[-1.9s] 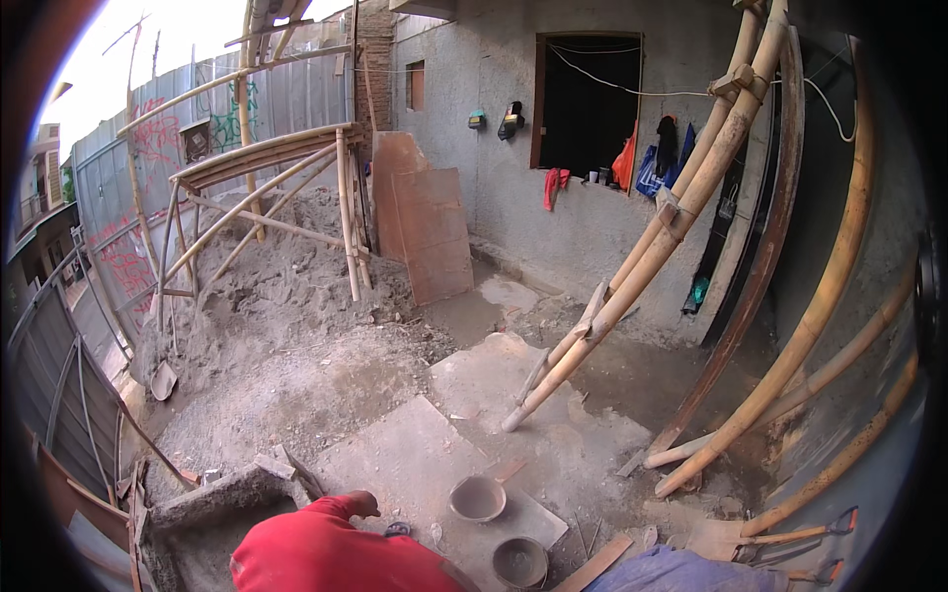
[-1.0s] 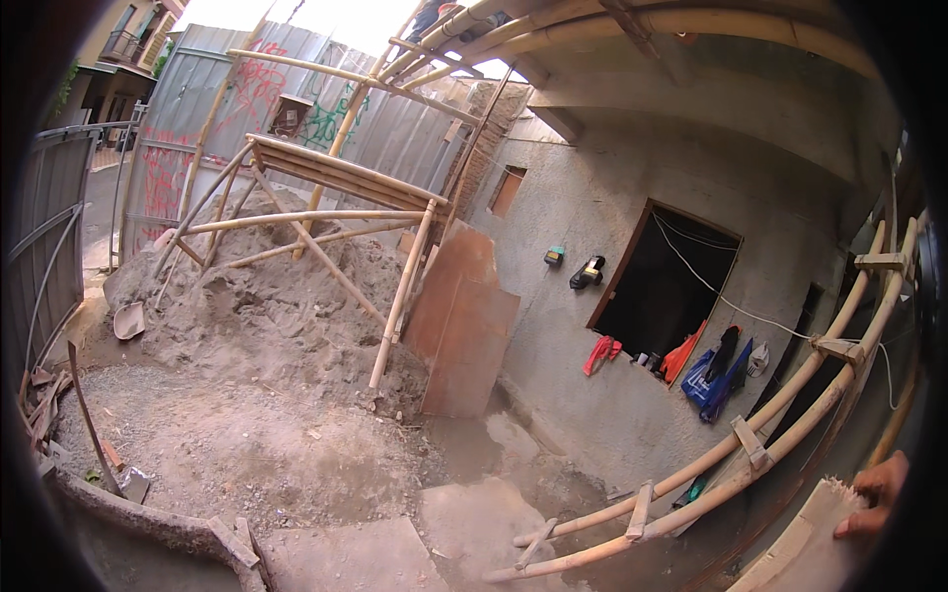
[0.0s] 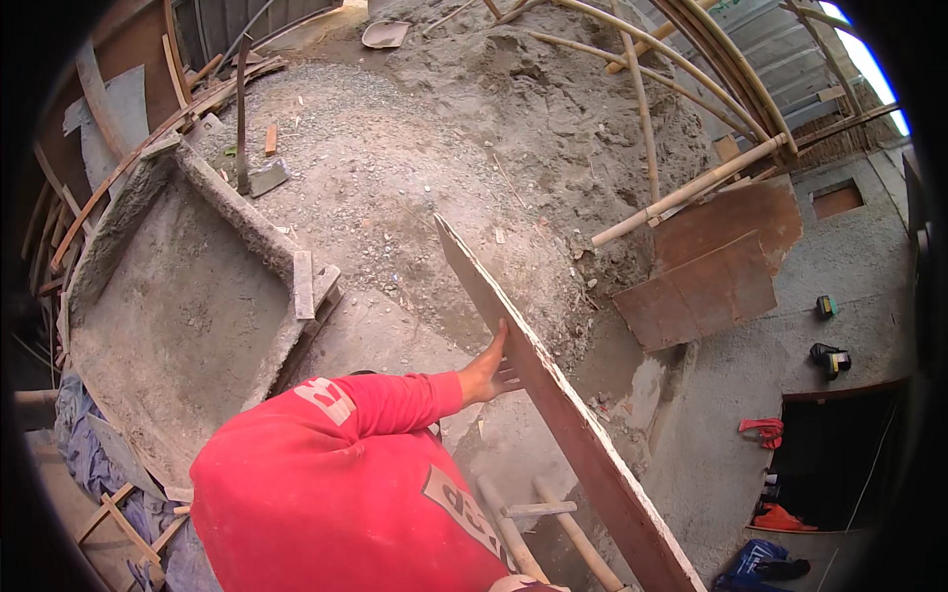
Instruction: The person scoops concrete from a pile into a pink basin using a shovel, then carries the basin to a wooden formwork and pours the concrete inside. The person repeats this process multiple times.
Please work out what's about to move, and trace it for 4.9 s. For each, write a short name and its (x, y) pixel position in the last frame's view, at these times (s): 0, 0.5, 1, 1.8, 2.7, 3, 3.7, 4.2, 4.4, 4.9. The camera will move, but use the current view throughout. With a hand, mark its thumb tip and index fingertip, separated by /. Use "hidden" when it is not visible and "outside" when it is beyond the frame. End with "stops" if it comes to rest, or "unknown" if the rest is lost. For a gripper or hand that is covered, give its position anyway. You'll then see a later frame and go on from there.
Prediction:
long wooden board: (555, 407) (507, 229) (484, 121) (532, 49) (507, 60) (503, 51) (511, 74) (555, 131) (585, 173) (557, 255)
left hand: (503, 321)/(514, 354) (458, 173)/(472, 184) (469, 83)/(466, 101) (531, 19)/(514, 31) (515, 6)/(509, 6) outside (524, 43)/(520, 48) (464, 149)/(453, 157) (468, 152)/(459, 163) (471, 169)/(467, 177)
right hand: outside (662, 363)/(697, 305) (588, 195)/(598, 197) (558, 166)/(561, 177) (472, 100)/(478, 106) (450, 85)/(457, 94) (458, 108)/(459, 122) (445, 99)/(450, 117) (439, 92)/(444, 113) (367, 180)/(357, 207)

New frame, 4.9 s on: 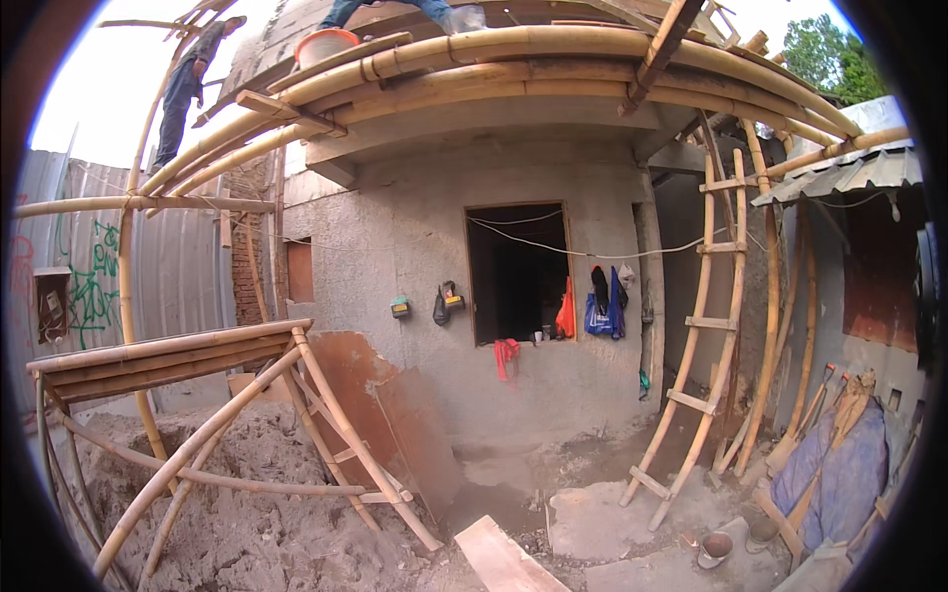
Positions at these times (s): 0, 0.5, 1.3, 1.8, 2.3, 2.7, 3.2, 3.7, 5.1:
long wooden board: (507, 562) outside outside (785, 550) (797, 512) (800, 523) (800, 523) hidden hidden
left hand: outside outside outside (589, 589)/(583, 587) (655, 545)/(645, 548) (731, 483)/(725, 488) (746, 560)/(741, 566) unknown
right hand: outside outside outside (811, 535)/(814, 537) (823, 499)/(822, 501) (794, 522)/(796, 523) (645, 586)/(629, 584) outside unknown

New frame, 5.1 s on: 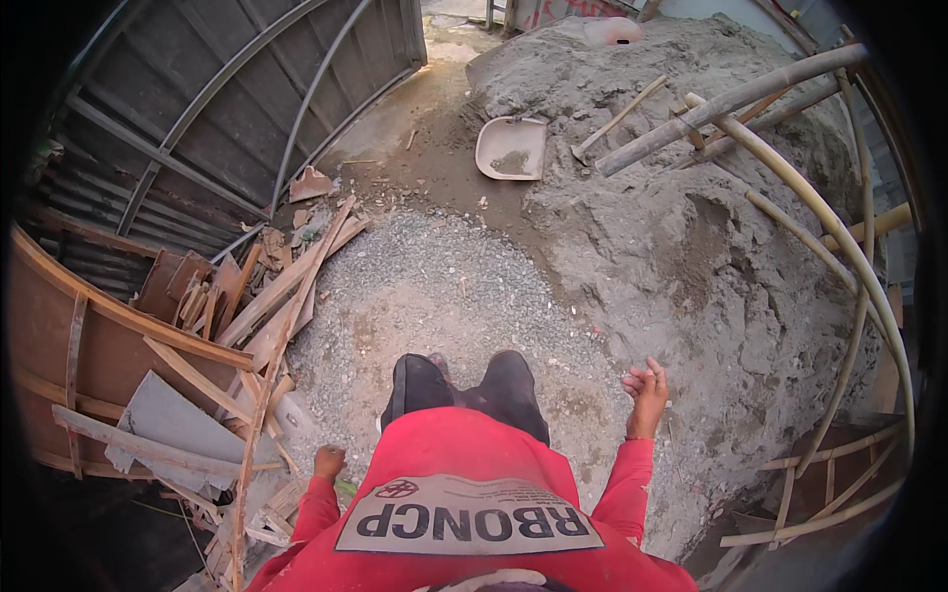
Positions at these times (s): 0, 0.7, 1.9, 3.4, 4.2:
pink plastic scoop basin: (511, 148) (511, 148) (518, 165) (529, 140) (529, 140)
wooden-handled hoe (shovel): (615, 121) (615, 121) (612, 133) (609, 90) (577, 131)
left hand: (344, 443)/(342, 444) (416, 148)/(416, 151) (474, 168)/(471, 172) (546, 137)/(551, 141) (549, 142)/(542, 146)
right hand: (649, 370)/(647, 358) (562, 162)/(564, 158) (611, 157)/(613, 159) (621, 107)/(622, 110) (598, 167)/(606, 174)

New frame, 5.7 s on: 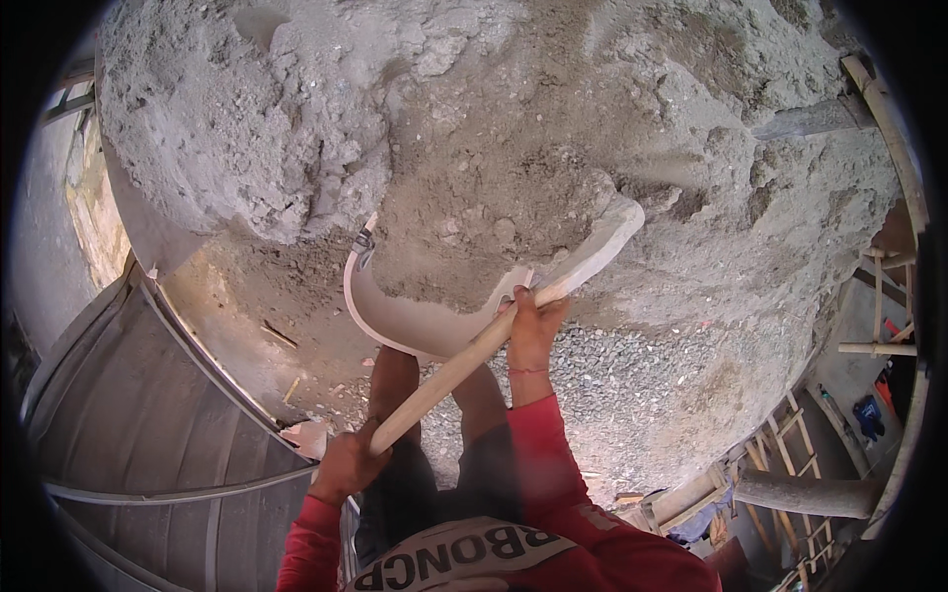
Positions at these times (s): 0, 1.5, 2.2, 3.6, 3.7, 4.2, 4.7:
wooden-handled hoe (shovel): (511, 323) (488, 320) (499, 327) (457, 374) (455, 386) (502, 285) (552, 310)
left hand: (389, 451)/(381, 433) (386, 483)/(377, 466) (427, 484)/(413, 467) (380, 541)/(371, 524) (371, 548)/(364, 530) (450, 501)/(423, 436) (378, 502)/(370, 406)
right hand: (518, 286)/(541, 281) (488, 300)/(517, 277) (517, 265)/(539, 254) (450, 353)/(476, 328) (441, 376)/(465, 352) (532, 155)/(553, 151) (561, 246)/(542, 239)

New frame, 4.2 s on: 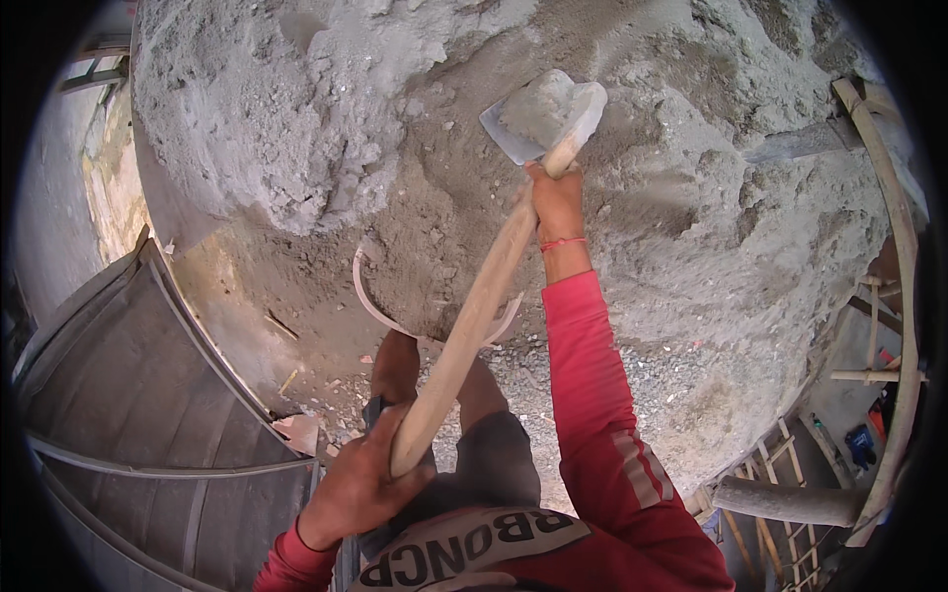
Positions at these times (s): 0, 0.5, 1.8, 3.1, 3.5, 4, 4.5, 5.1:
pink plastic scoop basin: (430, 289) (430, 289) (424, 311) (535, 480) (588, 504) (639, 544) (665, 553) (694, 563)
wooden-handled hoe (shovel): (496, 274) (461, 287) (647, 523) stops
left hand: (436, 474)/(415, 410) (370, 452)/(370, 376) (362, 243)/(360, 256) (525, 448)/(482, 422) (645, 475)/(615, 449) (686, 528)/(666, 524) (707, 535)/(692, 532) (729, 550)/(719, 545)
right hand: (533, 166)/(553, 163) (556, 253)/(540, 246) (516, 306)/(491, 321) (561, 521)/(515, 499) (565, 543)/(539, 523) (607, 569)/(594, 559) (631, 580)/(621, 576) (663, 584)/(660, 577)

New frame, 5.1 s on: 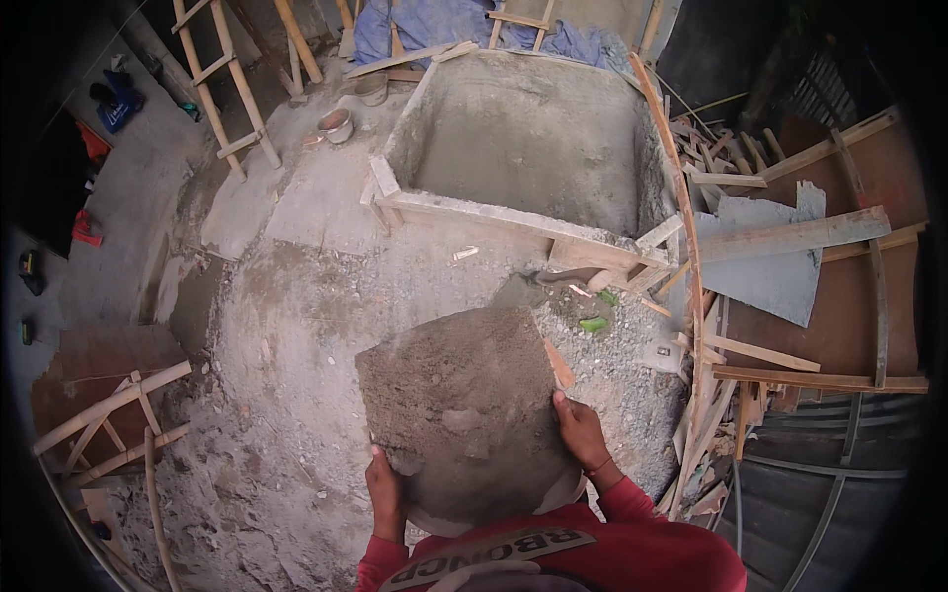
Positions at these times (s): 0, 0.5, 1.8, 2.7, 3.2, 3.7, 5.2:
pink plastic scoop basin: (467, 417) (446, 272) (489, 215) (429, 248) (369, 463) (437, 525) (563, 590)
left hand: (373, 442)/(402, 444) (345, 276)/(373, 298) (429, 185)/(431, 202) (605, 513)/(617, 511) (617, 519)/(621, 511) (617, 580)/(614, 575) outside
right hand: (560, 390)/(557, 412) (547, 255)/(543, 291) (561, 210)/(565, 213) (405, 206)/(384, 200) (322, 444)/(299, 454) (398, 529)/(394, 544) (533, 578)/(529, 575)

